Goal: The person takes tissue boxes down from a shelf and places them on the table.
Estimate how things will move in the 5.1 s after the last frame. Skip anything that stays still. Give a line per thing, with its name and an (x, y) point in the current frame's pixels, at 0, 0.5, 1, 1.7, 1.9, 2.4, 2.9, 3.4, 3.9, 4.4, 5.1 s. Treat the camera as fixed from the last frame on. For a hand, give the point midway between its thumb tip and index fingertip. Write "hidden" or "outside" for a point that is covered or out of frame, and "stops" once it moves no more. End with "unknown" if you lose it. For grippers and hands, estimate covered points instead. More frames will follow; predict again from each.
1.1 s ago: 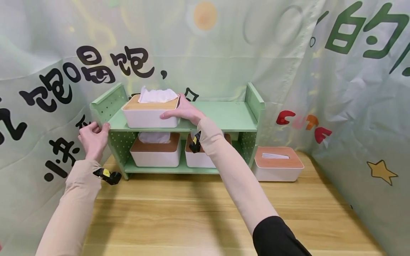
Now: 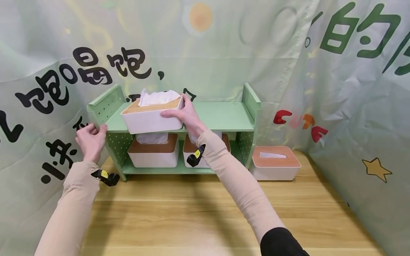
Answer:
white tissue box with light wooden lid: (152, 114) (155, 117) (160, 116) (171, 119) (175, 121) (182, 128) (193, 135) (206, 142) (220, 152) (234, 163) (249, 175)
right hand: (173, 102) (176, 103) (181, 105) (195, 108) (198, 110) (204, 118) (215, 125) (227, 135) (241, 146) (254, 158) (270, 170)

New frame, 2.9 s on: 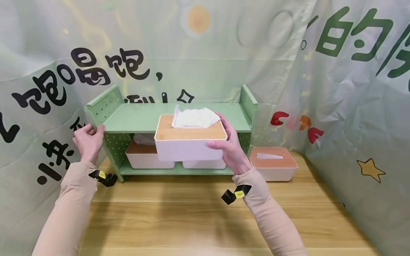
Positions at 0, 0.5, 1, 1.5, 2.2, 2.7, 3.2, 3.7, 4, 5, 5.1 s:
white tissue box with light wooden lid: (191, 135) (204, 143) (218, 153) (232, 164) (246, 175) (257, 183) (265, 189) (269, 192) (272, 193) (277, 197) (277, 197)
right hand: (213, 126) (225, 135) (238, 147) (251, 158) (267, 171) (277, 179) (285, 184) (289, 186) (292, 187) (296, 191) (296, 191)

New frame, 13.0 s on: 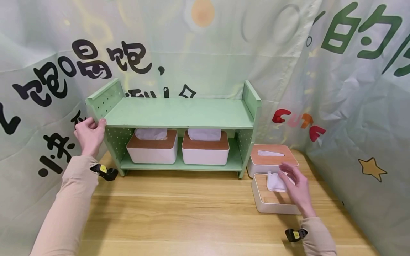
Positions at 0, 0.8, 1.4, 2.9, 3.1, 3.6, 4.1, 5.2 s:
right hand: (285, 169) (264, 166) (250, 167) (230, 149) (229, 148) (227, 145) (226, 143) (224, 141)

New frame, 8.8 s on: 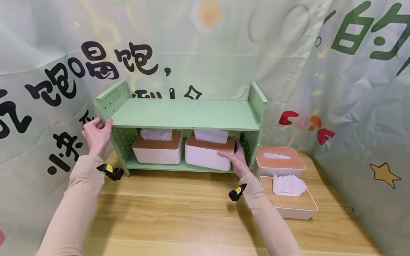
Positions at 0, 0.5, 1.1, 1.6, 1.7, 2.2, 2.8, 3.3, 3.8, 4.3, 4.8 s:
white tissue box with reddish wooden lid: (209, 151) (210, 152) (210, 154) (211, 156) (211, 157) (211, 159) (211, 165) (214, 170) (217, 176) (218, 180) (218, 184)
right hand: (230, 144) (230, 145) (232, 148) (233, 150) (233, 151) (233, 153) (234, 159) (236, 164) (239, 170) (240, 176) (240, 179)

